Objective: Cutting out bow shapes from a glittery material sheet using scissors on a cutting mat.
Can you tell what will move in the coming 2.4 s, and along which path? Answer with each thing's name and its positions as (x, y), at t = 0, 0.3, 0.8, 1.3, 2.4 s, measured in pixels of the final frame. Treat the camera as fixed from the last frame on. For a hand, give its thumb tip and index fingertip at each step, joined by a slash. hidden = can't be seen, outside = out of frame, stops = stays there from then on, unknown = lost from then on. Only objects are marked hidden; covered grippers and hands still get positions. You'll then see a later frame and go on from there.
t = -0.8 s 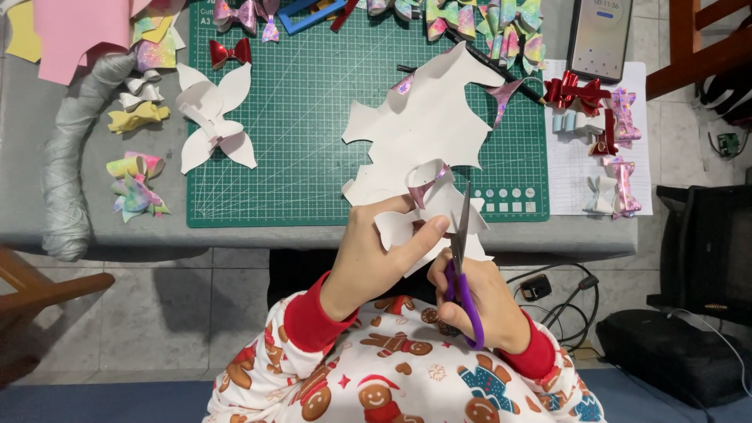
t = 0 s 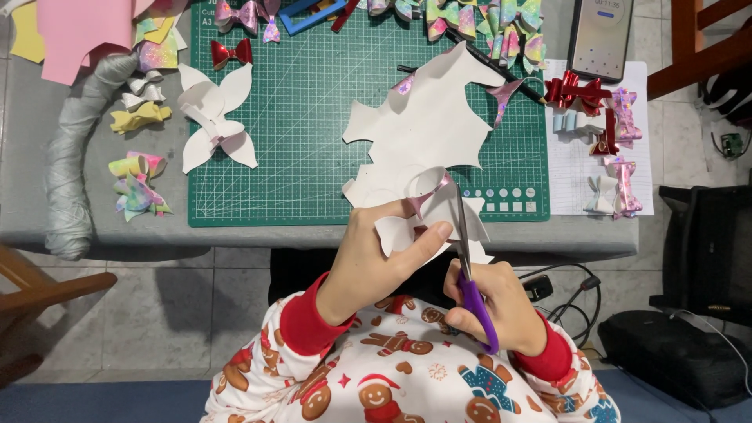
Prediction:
purple-handled scissors: (468, 273) (468, 274) (470, 274) (473, 257) (470, 263)
small white-backed glitter bow cutout: (425, 219) (425, 219) (426, 219) (445, 229) (389, 239)
left hand: (443, 233)/(436, 234) (443, 235)/(439, 230) (437, 220)/(421, 216) (458, 229)/(457, 220) (397, 234)/(401, 227)
right hand: (442, 320)/(463, 308) (443, 322)/(466, 309) (449, 323)/(466, 311) (458, 305)/(422, 263) (440, 292)/(456, 297)

